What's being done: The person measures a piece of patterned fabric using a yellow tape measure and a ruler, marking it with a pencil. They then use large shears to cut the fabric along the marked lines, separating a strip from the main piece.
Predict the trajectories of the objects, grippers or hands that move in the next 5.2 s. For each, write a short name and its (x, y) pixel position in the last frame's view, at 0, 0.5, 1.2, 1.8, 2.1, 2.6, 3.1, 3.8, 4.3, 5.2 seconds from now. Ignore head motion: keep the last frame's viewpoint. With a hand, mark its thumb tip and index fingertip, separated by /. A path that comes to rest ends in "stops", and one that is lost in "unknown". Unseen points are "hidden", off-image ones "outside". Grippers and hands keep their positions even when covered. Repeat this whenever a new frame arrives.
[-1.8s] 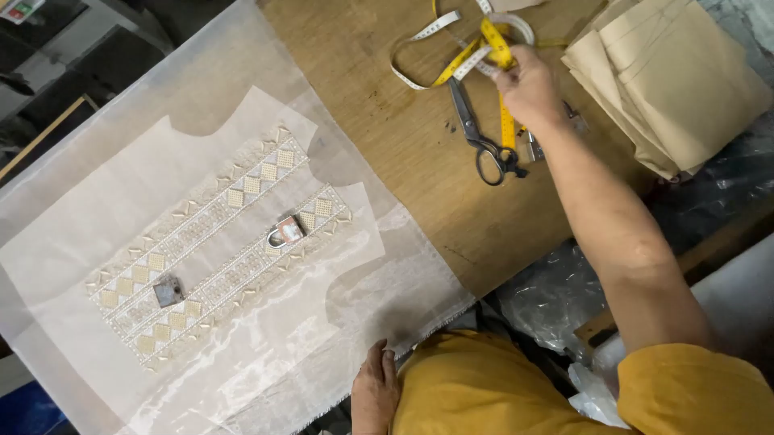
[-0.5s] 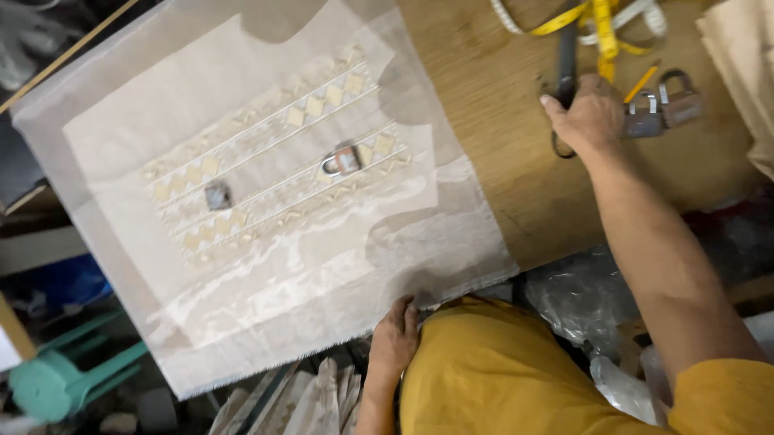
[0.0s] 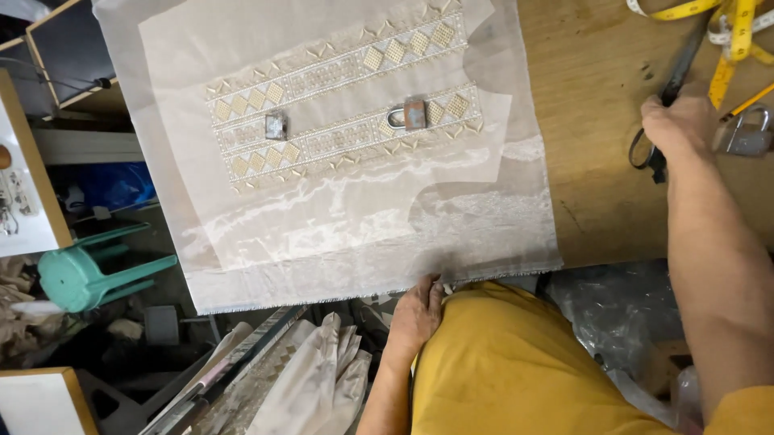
yellow and white tape measure: (720, 14) (720, 14) outside (696, 9) (678, 13) (648, 26) (601, 103) (505, 262) (445, 226) (460, 208)
large black shears: (670, 94) (639, 127) (644, 140) stops
left hand: (440, 287)/(440, 278) (417, 292)/(421, 282) (448, 275)/(447, 267) (483, 253)/(482, 244) (475, 253)/(476, 246) (485, 254)/(485, 247) (530, 241)/(525, 228) (474, 315)/(486, 311) (446, 254)/(458, 254) (466, 239)/(476, 245)
right hand: (648, 101)/(656, 117) (620, 135)/(641, 135) (704, 49)/(713, 49) (674, 75)/(664, 91) outside outside unknown

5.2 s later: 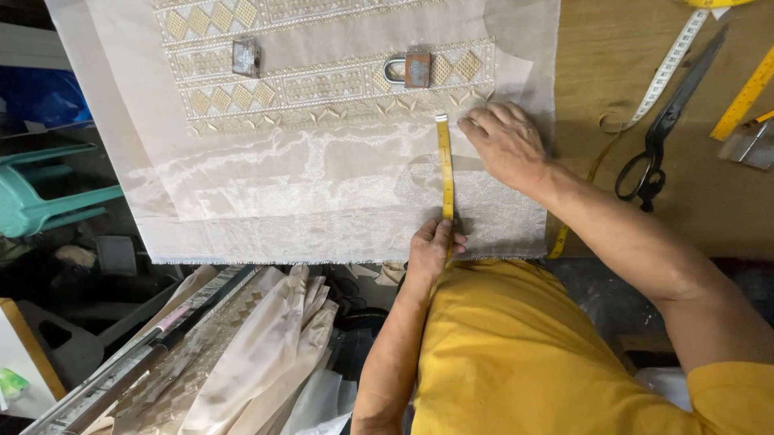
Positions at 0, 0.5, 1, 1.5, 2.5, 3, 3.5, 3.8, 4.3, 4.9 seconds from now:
yellow and white tape measure: (446, 187) (454, 187) (473, 185) (480, 182) (481, 177) (480, 173) (471, 107) (475, 109) (479, 65) (476, 69)
left hand: (448, 220)/(457, 226) (453, 219)/(462, 224) (474, 217)/(481, 228) (483, 213)/(491, 225) (491, 203)/(494, 223) (492, 204)/(493, 219) (471, 124)/(483, 134) (469, 29)/(484, 40) outside outside
right hand: (476, 134)/(461, 126) (491, 121)/(478, 114) (500, 136)/(483, 127) (502, 131)/(484, 123) (501, 129)/(485, 122) (498, 125)/(485, 116) (502, 107)/(499, 93) (517, 48)/(514, 31) outside (540, 1)/outside

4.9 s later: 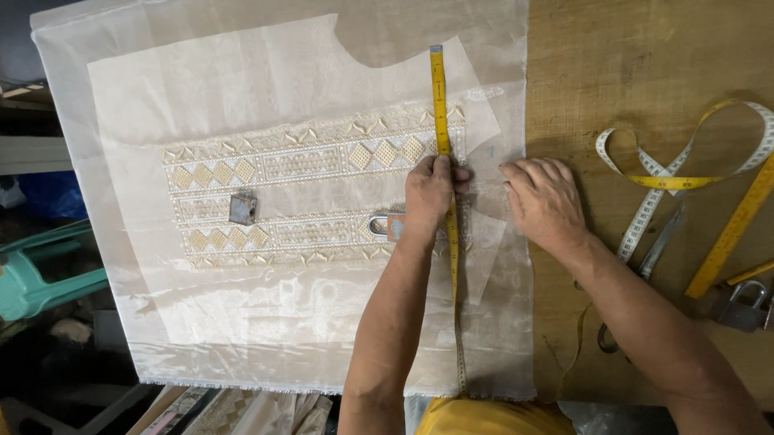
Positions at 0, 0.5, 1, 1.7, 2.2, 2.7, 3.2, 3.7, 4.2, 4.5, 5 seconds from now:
yellow and white tape measure: (453, 236) (454, 239) (446, 292) (230, 377) (212, 358) (211, 355) (210, 355) (200, 356) (175, 332) (147, 302) (121, 258)
left hand: (445, 157)/(457, 166) (445, 159)/(456, 164) (438, 325)/(444, 331) (237, 419)/(251, 422) (218, 394)/(235, 396) (212, 392)/(227, 401) (208, 391)/(219, 394) (198, 391)/(214, 395) (149, 351)/(171, 350) (143, 320)/(164, 317) (102, 283)/(120, 283)
right hand: (508, 185)/(503, 169) (508, 186)/(502, 171) (444, 250)/(434, 245) (208, 337)/(217, 326) (211, 319)/(194, 300) (209, 313)/(197, 293) (207, 326)/(203, 288) (198, 324)/(193, 291) (160, 284)/(179, 260) (129, 240)/(160, 221) (148, 216)/(147, 220)

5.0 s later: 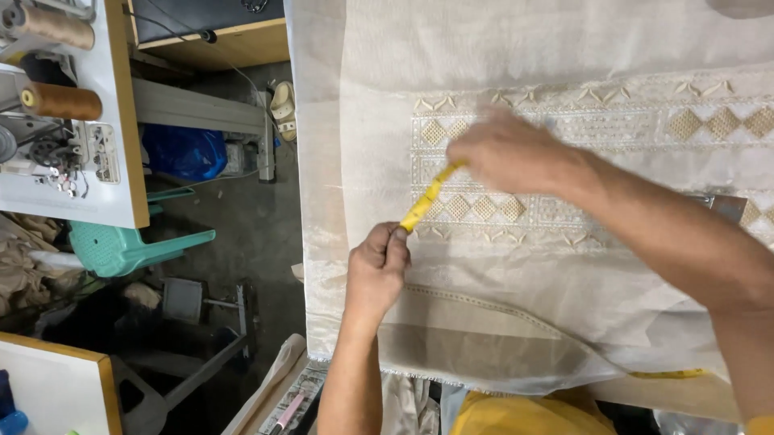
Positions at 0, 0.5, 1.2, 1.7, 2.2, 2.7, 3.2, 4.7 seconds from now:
yellow and white tape measure: (421, 208) (440, 221) (442, 212) (443, 209) (443, 206) (443, 208) (444, 209) (435, 235)
left hand: (404, 234)/(414, 237) (424, 148)/(438, 154) (428, 134)/(439, 153) (428, 130)/(432, 151) (428, 130)/(433, 150) (430, 130)/(435, 150) (430, 130)/(434, 150) (385, 199)/(400, 197)
right hand: (464, 161)/(452, 167) (490, 68)/(451, 43) (465, 64)/(431, 40) (465, 60)/(433, 34) (466, 58)/(432, 34) (461, 58)/(433, 32) (462, 58)/(434, 32) (480, 143)/(470, 124)

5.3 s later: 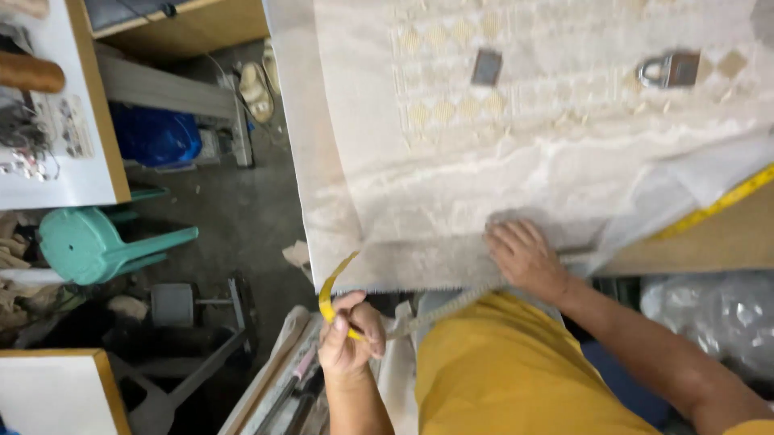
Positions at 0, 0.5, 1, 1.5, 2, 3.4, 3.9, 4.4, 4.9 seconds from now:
yellow and white tape measure: (405, 327) (430, 292) (429, 286) (428, 284) (429, 285) (415, 295) (448, 325) (440, 246) (441, 236)
left hand: (342, 313)/(362, 285) (451, 293)/(448, 273) (453, 285)/(447, 263) (457, 283)/(452, 256) (459, 285)/(455, 257) (441, 299)/(431, 304) (451, 339)/(453, 343) (444, 280)/(456, 284) (444, 270)/(457, 274)
right hand: (489, 252)/(485, 239) (486, 267)/(483, 245) (481, 272)/(478, 250) (483, 98)/(491, 64) (474, 84)/(483, 82) (499, 177)/(523, 135) (411, 266)/(396, 247) (442, 196)/(432, 178) (436, 197)/(429, 166)

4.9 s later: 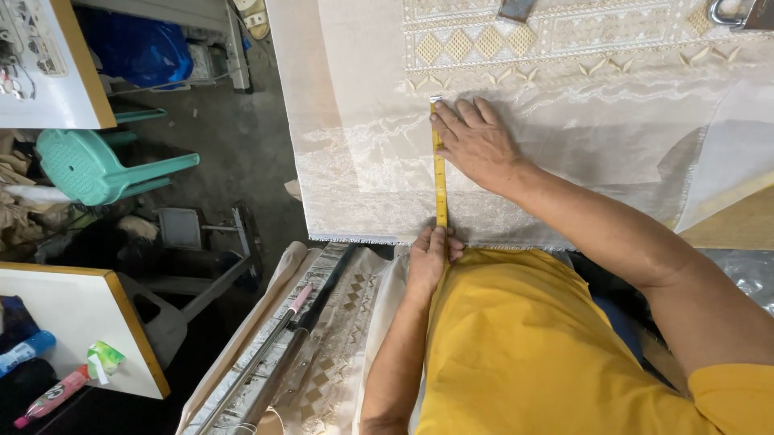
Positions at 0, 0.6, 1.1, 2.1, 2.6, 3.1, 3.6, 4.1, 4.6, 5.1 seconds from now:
yellow and white tape measure: (440, 193) (441, 191) (441, 190) (459, 69) (451, 36) (454, 35) (453, 31) (455, 33) (484, 38) (623, 335)
left hand: (440, 228)/(453, 233) (440, 221)/(454, 222) (440, 221)/(453, 223) outside outside outside outside outside outside (546, 290)/(562, 243)
right hand: (439, 151)/(433, 115) (438, 156)/(434, 110) (436, 155)/(433, 111) outside outside outside outside outside outside (597, 346)/(577, 348)

